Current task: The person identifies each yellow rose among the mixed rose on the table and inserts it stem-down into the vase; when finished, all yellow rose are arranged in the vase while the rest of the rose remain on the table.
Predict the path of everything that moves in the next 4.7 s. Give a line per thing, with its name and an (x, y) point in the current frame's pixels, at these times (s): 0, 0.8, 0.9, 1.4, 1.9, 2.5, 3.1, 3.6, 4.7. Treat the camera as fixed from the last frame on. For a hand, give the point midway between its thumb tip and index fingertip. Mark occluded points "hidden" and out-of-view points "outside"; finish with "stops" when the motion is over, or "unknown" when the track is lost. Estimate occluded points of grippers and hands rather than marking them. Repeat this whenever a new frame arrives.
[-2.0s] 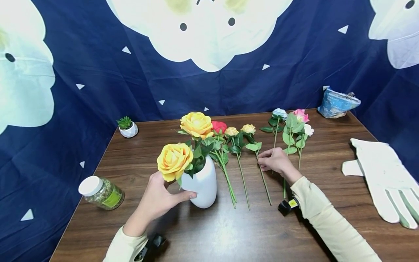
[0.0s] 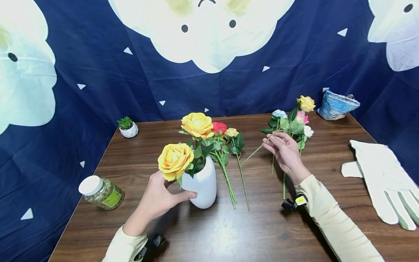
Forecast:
yellow rose: (284, 127) (296, 126) (297, 125) (301, 122) (307, 119) (313, 119) (317, 123) (317, 123) (322, 114)
right hand: (267, 136) (275, 130) (276, 129) (278, 126) (280, 124) (281, 127) (279, 132) (273, 133) (264, 129)

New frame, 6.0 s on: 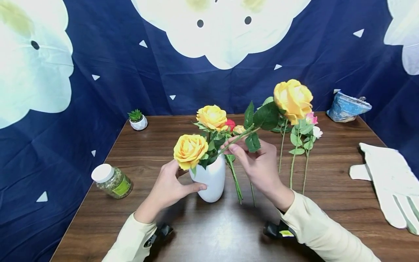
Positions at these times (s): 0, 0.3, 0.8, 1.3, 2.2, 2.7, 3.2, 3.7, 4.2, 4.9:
yellow rose: (261, 124) (257, 126) (242, 129) (230, 135) (225, 135) stops
yellow rose: (240, 131) (240, 131) (240, 131) (240, 131) (240, 131) (240, 131) (240, 131) (240, 131) (240, 131) (245, 151)
right hand: (224, 145) (221, 148) (217, 156) (213, 155) (271, 128) (262, 136) (255, 147) (250, 152) (246, 157) (242, 161)

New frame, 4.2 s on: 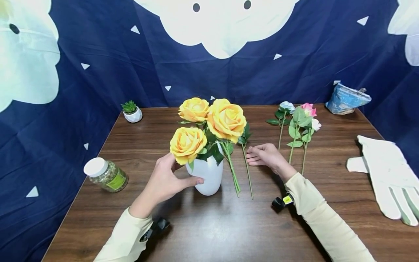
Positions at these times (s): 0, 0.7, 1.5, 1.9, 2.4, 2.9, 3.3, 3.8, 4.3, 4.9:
yellow rose: (244, 146) (244, 145) (253, 135) (259, 127) (269, 122) (284, 119) (295, 118) (304, 117) (312, 114) (325, 111)
right hand: (243, 151) (240, 154) (247, 144) (251, 136) (258, 132) (267, 126) (275, 124) (282, 121) (289, 116) (303, 114)

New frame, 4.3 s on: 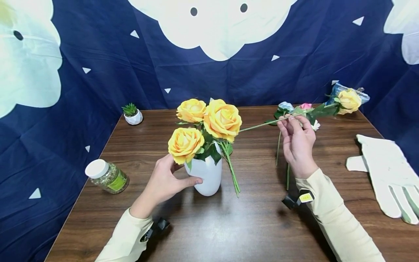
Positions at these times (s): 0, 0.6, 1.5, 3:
yellow rose: (309, 113) (320, 109) (343, 123) (269, 140)
right hand: (287, 115) (299, 113) (300, 133) (218, 148)

